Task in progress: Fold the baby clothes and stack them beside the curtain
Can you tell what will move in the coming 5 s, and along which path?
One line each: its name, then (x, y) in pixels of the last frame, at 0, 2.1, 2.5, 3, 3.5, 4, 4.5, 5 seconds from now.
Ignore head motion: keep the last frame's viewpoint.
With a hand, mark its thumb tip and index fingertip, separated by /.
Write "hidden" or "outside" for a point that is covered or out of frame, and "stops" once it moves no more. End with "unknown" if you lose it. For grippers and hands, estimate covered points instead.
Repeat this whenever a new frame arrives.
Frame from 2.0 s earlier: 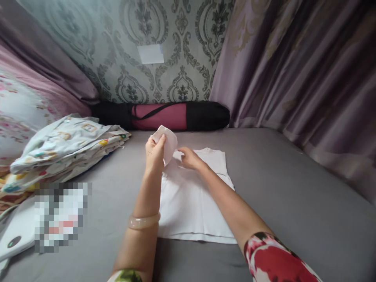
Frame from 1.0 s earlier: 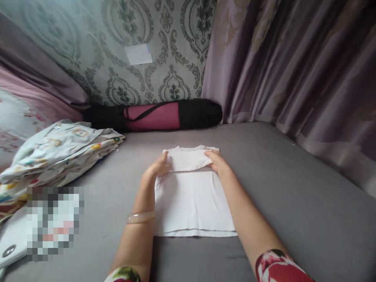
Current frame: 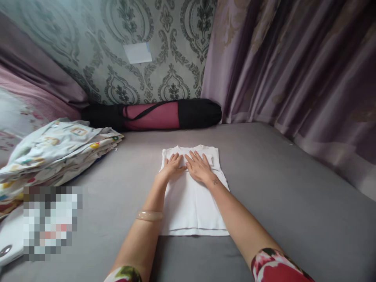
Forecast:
left hand: (186, 166)/(183, 156) (141, 144)/(146, 153) (143, 143)/(148, 153) (147, 144)/(150, 151) unknown
right hand: (187, 163)/(185, 155) (173, 160)/(177, 151) (160, 158)/(162, 150) (164, 156)/(168, 148) (187, 154)/(192, 147) (204, 169)/(205, 158) (197, 214)/(190, 194) (231, 238)/(219, 211)

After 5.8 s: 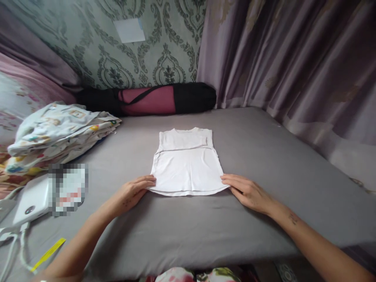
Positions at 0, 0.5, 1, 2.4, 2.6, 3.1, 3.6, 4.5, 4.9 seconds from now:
white baby shirt: (187, 161) (187, 148) (187, 143) stops
left hand: (147, 189)/(156, 185) (150, 152)/(151, 155) (158, 134)/(160, 135) (183, 142)/(180, 136) (182, 143)/(180, 136) (176, 143)/(171, 137) (170, 145)/(167, 138) (159, 148)/(158, 142) (158, 148)/(158, 142)
right hand: (233, 187)/(220, 182) (227, 153)/(223, 150) (214, 132)/(213, 131) (185, 143)/(183, 135) (185, 143)/(183, 135) (189, 142)/(188, 135) (196, 140)/(196, 133) (199, 137)/(202, 131) (193, 140)/(194, 133)

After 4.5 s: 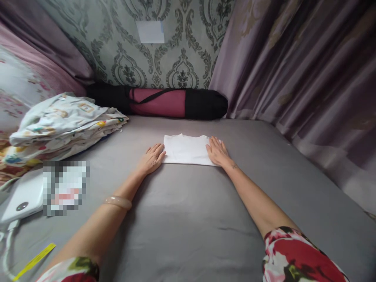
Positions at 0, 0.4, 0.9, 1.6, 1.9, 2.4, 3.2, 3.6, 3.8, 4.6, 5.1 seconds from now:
white baby shirt: (189, 150) (191, 150) (192, 151) (194, 152) (194, 152) (194, 151) (192, 151) (191, 151) (192, 151) (195, 142) (194, 172)
left hand: (165, 153)/(164, 146) (164, 153)/(164, 146) (162, 154)/(162, 146) (161, 154)/(162, 145) (159, 154)/(162, 145) (158, 154)/(160, 144) (182, 144)/(182, 139) (175, 139)/(174, 136) (173, 139)/(172, 136) (171, 128)/(168, 128) (159, 177)/(164, 175)
right hand: (207, 147)/(209, 140) (200, 148)/(201, 142) (187, 148)/(189, 141) (170, 147)/(173, 139) (168, 146)/(171, 138) (161, 145)/(163, 139) (198, 144)/(200, 138) (206, 139)/(206, 136) (209, 140)/(208, 138) (224, 135)/(224, 133) (230, 179)/(223, 176)

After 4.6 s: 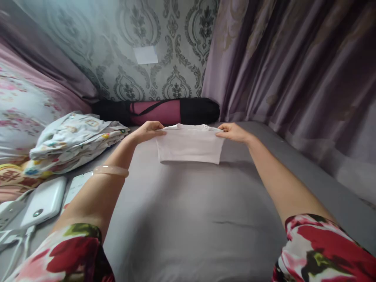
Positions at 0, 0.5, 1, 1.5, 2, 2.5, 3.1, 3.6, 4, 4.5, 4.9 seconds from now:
white baby shirt: (190, 144) (190, 171) (190, 177) stops
left hand: (166, 133)/(165, 133) (158, 177)/(163, 176) (156, 188)/(166, 186) (187, 175)/(185, 164) (188, 170)/(186, 161) (182, 169)/(178, 161) (172, 169)/(169, 161) (163, 172)/(162, 164) (160, 172)/(159, 164) (155, 170)/(159, 164) (155, 170)/(158, 164)
right hand: (215, 136)/(216, 134) (224, 175)/(218, 174) (227, 185)/(214, 182) (191, 177)/(187, 164) (192, 171)/(188, 161) (198, 169)/(196, 159) (206, 166)/(207, 157) (196, 173)/(194, 164) (178, 175)/(179, 164) (165, 175)/(167, 163) (159, 177)/(160, 165)

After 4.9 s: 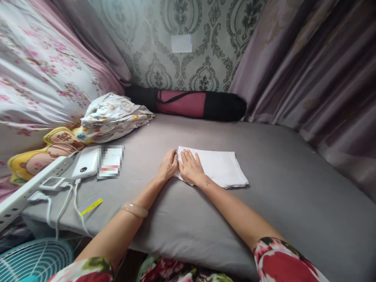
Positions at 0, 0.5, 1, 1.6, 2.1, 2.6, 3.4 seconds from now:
left hand: (176, 155)/(179, 151) (199, 165)/(199, 155) (201, 170)/(200, 159) (179, 159)/(174, 160) (184, 162)/(178, 162) (190, 157)/(189, 152) (198, 161)/(197, 153)
right hand: (179, 162)/(181, 152) (205, 168)/(205, 157) (207, 170)/(205, 160) (243, 166)/(239, 168) (235, 166)/(234, 169) (237, 162)/(235, 157) (218, 162)/(218, 154)

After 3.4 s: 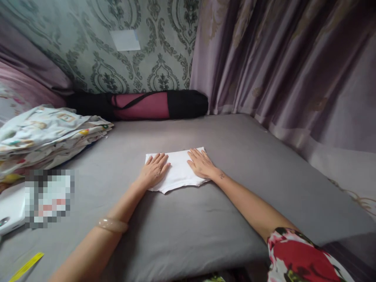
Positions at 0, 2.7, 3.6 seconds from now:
white baby shirt: (177, 169) (301, 152) (282, 156)
left hand: (169, 165)/(168, 157) (259, 148)/(256, 149) (249, 159)/(250, 161)
right hand: (188, 162)/(188, 153) (311, 151)/(309, 151) (300, 155)/(300, 155)

